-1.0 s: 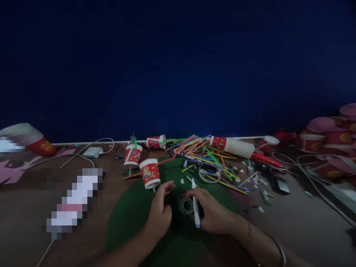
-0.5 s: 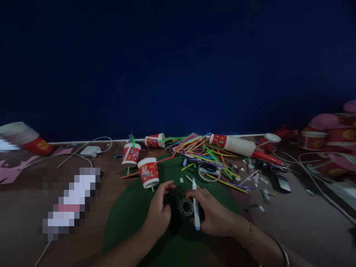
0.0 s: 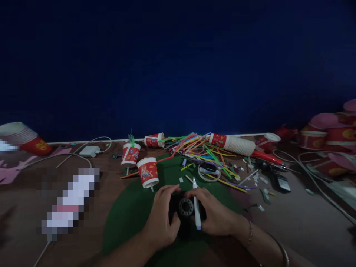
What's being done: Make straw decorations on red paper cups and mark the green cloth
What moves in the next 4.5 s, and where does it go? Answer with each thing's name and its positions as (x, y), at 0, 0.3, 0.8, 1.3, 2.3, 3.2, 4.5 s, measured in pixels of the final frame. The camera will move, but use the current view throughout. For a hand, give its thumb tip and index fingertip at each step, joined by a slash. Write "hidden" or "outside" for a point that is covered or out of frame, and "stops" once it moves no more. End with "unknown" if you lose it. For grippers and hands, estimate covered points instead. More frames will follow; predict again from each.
white marker pen: (196, 205) (203, 199) (204, 192) (203, 192) (214, 190) (198, 199) (179, 197)
small clear tape roll: (186, 207) (186, 207) (181, 199) (186, 208) (186, 208) (186, 208) hidden
left hand: (173, 214)/(179, 188) (182, 218)/(182, 188) (178, 208)/(176, 183) (183, 216)/(184, 188) (184, 216)/(182, 184) (184, 216)/(181, 182) (184, 216)/(180, 180)
right hand: (197, 220)/(187, 199) (198, 202)/(194, 189) (200, 194)/(197, 186) (199, 194)/(197, 186) (205, 189)/(196, 186) (191, 203)/(191, 205) (181, 208)/(185, 207)

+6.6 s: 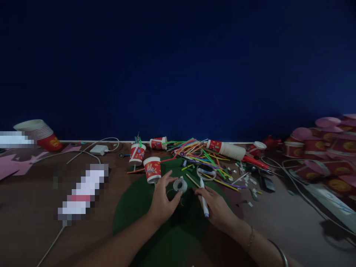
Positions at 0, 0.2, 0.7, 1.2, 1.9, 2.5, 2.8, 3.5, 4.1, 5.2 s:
white marker pen: (204, 199) (203, 198) (204, 197) (204, 198) (205, 198) (207, 197) (211, 194) (201, 187) (197, 188) (193, 185)
small clear tape roll: (180, 185) (183, 192) (188, 200) (189, 201) (188, 200) (189, 200) (189, 200) (187, 196) (185, 192) (184, 193)
left hand: (179, 192)/(172, 172) (182, 199)/(178, 176) (186, 208)/(188, 182) (183, 209)/(188, 183) (182, 209)/(187, 183) (184, 208)/(187, 181) (186, 209)/(188, 180) (183, 203)/(184, 175) (183, 201)/(183, 172) (182, 201)/(181, 173)
right hand: (201, 201)/(194, 196) (199, 197)/(195, 196) (198, 196)/(194, 194) (199, 198)/(193, 194) (200, 200)/(194, 193) (201, 197)/(195, 190) (204, 192)/(200, 194) (196, 184)/(197, 189) (191, 189)/(191, 192) (188, 185)/(190, 190)

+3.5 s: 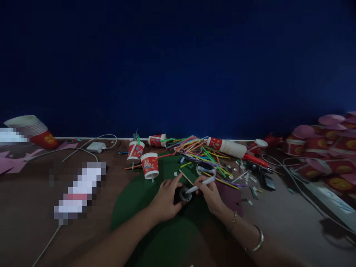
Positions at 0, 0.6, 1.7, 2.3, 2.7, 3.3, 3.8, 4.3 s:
white marker pen: (200, 185) (196, 187) (192, 183) (180, 179) (176, 186) (191, 192) (205, 180) (204, 190)
small clear tape roll: (186, 194) (184, 191) (183, 191) (183, 192) (182, 192) (182, 191) (183, 191) (175, 179)
left hand: (182, 202)/(183, 174) (182, 199)/(182, 171) (181, 200)/(180, 171) (181, 199)/(180, 174) (181, 198)/(181, 171) (184, 198)/(181, 170) (183, 199)/(181, 170) (175, 182)/(169, 164)
right hand: (196, 182)/(196, 187) (191, 187)/(190, 190) (187, 184)/(189, 189) (180, 184)/(184, 187) (179, 190)/(178, 186) (186, 192)/(184, 195) (197, 180)/(192, 181) (203, 192)/(197, 187)

